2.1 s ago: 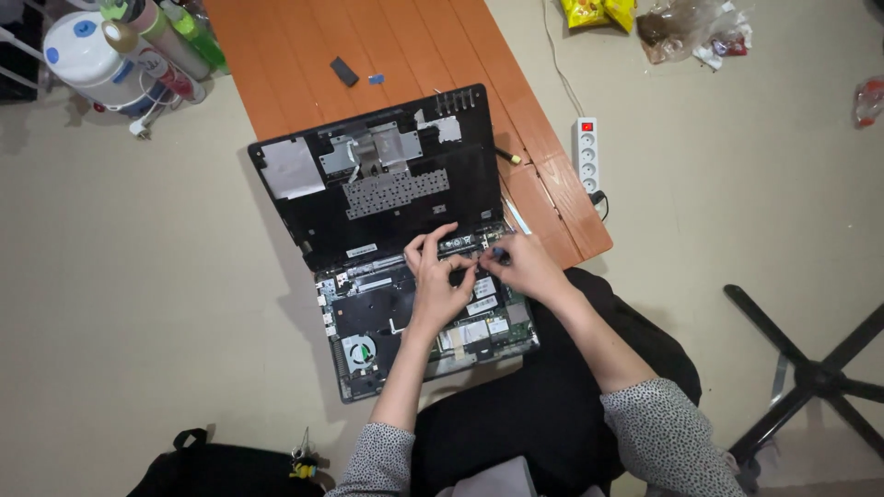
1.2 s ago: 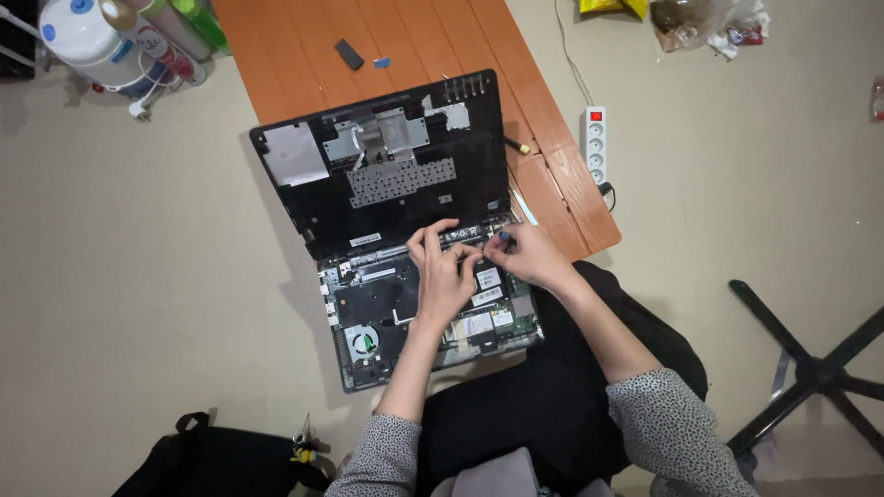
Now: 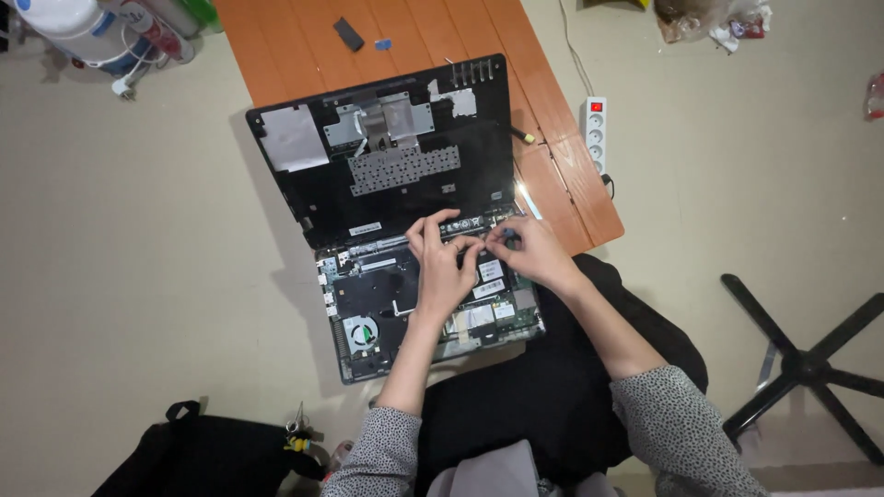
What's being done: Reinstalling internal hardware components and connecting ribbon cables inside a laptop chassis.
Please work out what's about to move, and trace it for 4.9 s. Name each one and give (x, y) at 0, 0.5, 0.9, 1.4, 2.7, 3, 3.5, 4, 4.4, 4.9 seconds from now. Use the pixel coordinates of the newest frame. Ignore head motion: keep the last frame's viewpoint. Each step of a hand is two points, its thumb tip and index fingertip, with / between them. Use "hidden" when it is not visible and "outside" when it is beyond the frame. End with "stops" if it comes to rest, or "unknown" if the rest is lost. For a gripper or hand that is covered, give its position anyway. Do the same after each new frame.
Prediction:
left hand: (482, 248)/(478, 249) (484, 248)/(479, 249) (481, 244)/(479, 248) (481, 245)/(477, 247) (481, 252)/(477, 253) (483, 250)/(477, 252) (483, 250)/(477, 250) (481, 248)/(469, 241) (479, 247)/(465, 236) (473, 251)/(472, 244)

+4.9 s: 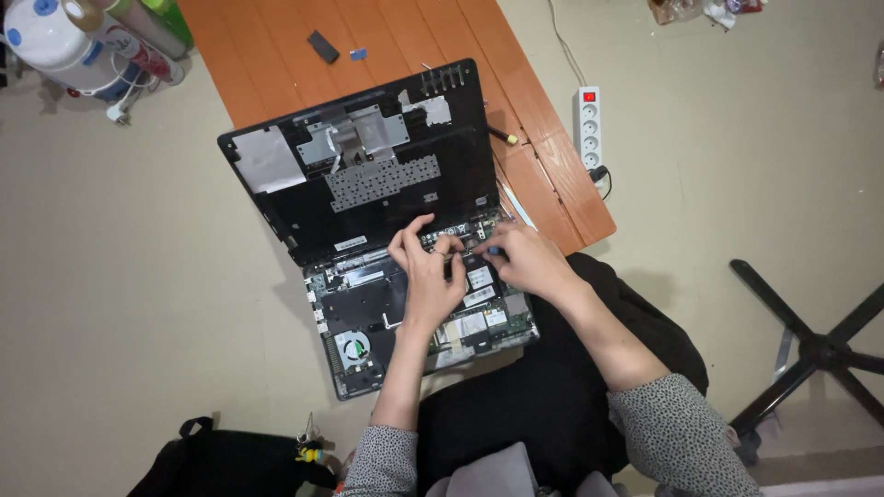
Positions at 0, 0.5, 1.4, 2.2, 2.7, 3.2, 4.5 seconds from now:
small black screwdriver with blue cap: (493, 251) (492, 250) (503, 248) (499, 247) (497, 228) (512, 178) (503, 179)
right hand: (493, 256)/(484, 257) (488, 254)/(480, 254) (504, 254)/(489, 250) (506, 253)/(488, 250) (508, 240)/(486, 231) (532, 206)/(523, 172) (542, 242)/(541, 233)

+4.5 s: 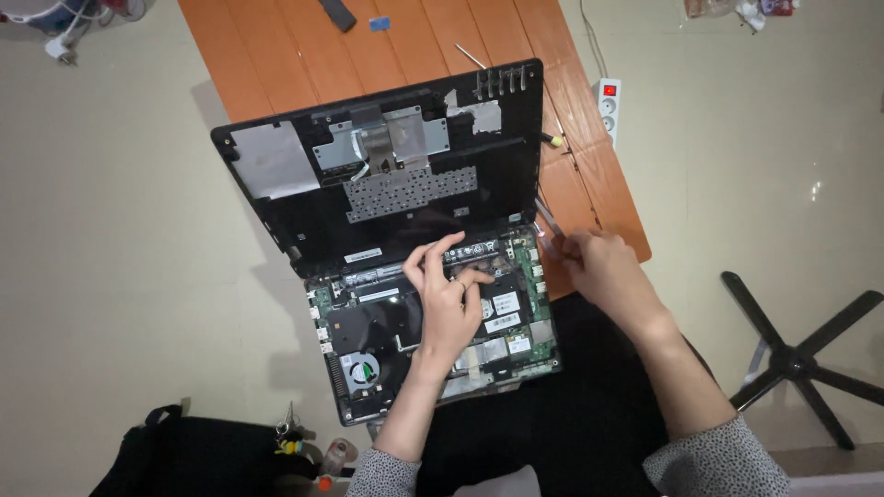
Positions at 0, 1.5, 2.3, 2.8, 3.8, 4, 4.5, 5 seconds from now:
silver metal tweezers: (551, 224) (541, 263) (510, 269) (509, 267) (500, 271) stops
left hand: (470, 276)/(490, 285) (496, 271)/(499, 267) (479, 266)/(480, 264) (475, 269)/(478, 266) (475, 274)/(481, 271) (476, 275)/(482, 272) stops
right hand: (571, 265)/(569, 253) (580, 268)/(570, 257) (503, 277)/(492, 264) (498, 278)/(487, 260) (499, 278)/(490, 263) (504, 280)/(492, 264) stops

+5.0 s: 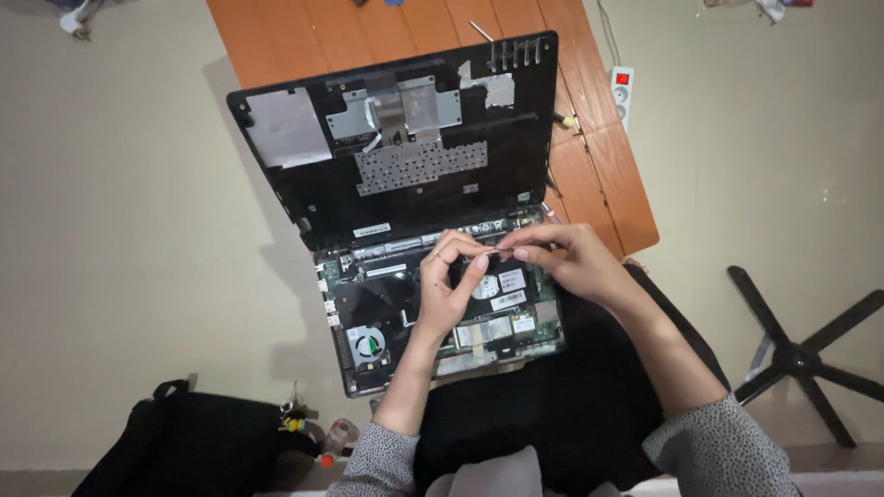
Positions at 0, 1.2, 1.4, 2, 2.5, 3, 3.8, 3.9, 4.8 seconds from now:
left hand: (489, 256)/(492, 252) (496, 263)/(493, 268) (489, 255)/(491, 257) (482, 249)/(484, 254) (481, 249)/(484, 255) (478, 248)/(482, 256) stops
right hand: (516, 257)/(500, 243) (513, 260)/(509, 256) (534, 257)/(531, 250) (534, 255)/(524, 248) (524, 252)/(521, 250) (527, 247)/(525, 253) (516, 253)/(511, 259) (517, 250)/(512, 257) (535, 263)/(529, 250)

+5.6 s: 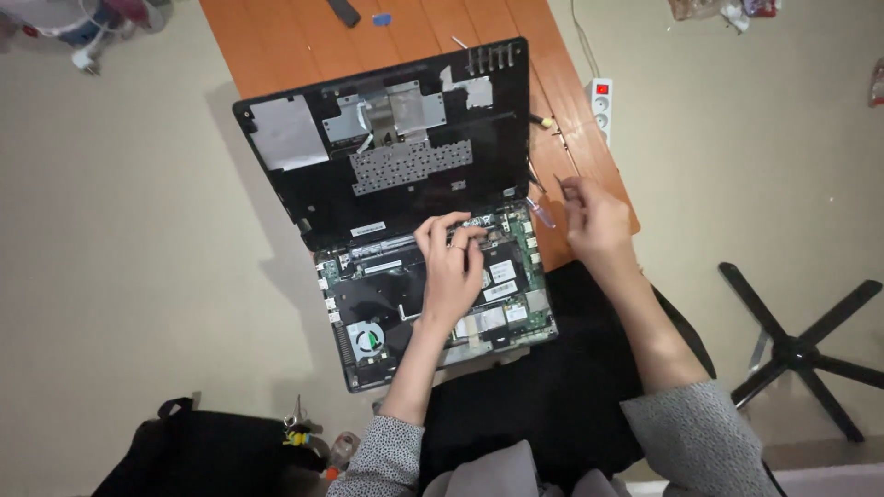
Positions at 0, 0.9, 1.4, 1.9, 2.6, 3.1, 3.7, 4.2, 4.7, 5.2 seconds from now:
open black laptop: (409, 262) (409, 262) (419, 247) (407, 247) (420, 248) (420, 247) (447, 243) (456, 229) (282, 308) (378, 222)
silver metal tweezers: (562, 188) (630, 281) stops
left hand: (474, 243)/(484, 236) (471, 244)/(493, 252) (473, 236)/(494, 228) (446, 235)/(459, 215) (322, 249)/(323, 238) (326, 248)/(327, 238) (410, 265)/(438, 226) (464, 269)/(463, 194) (425, 270)/(437, 218) (376, 227)/(396, 220)
right hand: (568, 207)/(564, 188) (495, 275)/(527, 288) (494, 276)/(518, 274) (492, 278)/(521, 278) (503, 282)/(515, 274) (496, 295)/(502, 276) (504, 295)/(514, 283) (520, 325)/(534, 316) (515, 424)/(467, 381) (548, 344)/(547, 295)

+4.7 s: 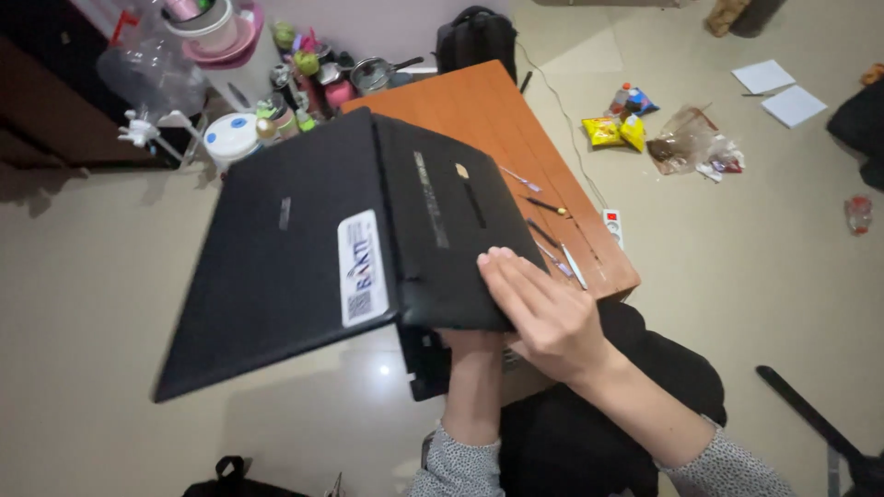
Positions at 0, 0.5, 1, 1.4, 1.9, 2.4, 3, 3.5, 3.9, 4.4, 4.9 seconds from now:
open black laptop: (373, 242) (425, 206) (482, 216) (504, 213) (496, 216) (504, 225) (471, 238) (485, 240) (488, 246) (485, 249) (516, 182)
black keyboard top-case panel: (473, 180) (473, 180) (473, 180) (473, 180) (369, 323) (263, 323) (204, 223) (412, 106) (437, 89) (481, 93) (600, 90)
left hand: (454, 244)/(462, 213) (425, 221)/(438, 211) (398, 288)/(401, 319) (325, 366)/(338, 383) (366, 363)/(376, 386) (248, 374)/(263, 381) (197, 363)/(220, 377) (295, 319)/(316, 316) (344, 304)/(370, 320) (350, 309)/(374, 324) (431, 333)/(433, 382)
right hand: (505, 299)/(476, 262) (534, 295)/(528, 248) (535, 297)/(544, 286) (554, 303)/(566, 283) (554, 296)/(554, 286) (563, 297)/(599, 234) (543, 284)/(549, 237) (536, 290)/(534, 283) (538, 291)/(540, 291) (528, 293)/(567, 273) (494, 289)/(503, 246)

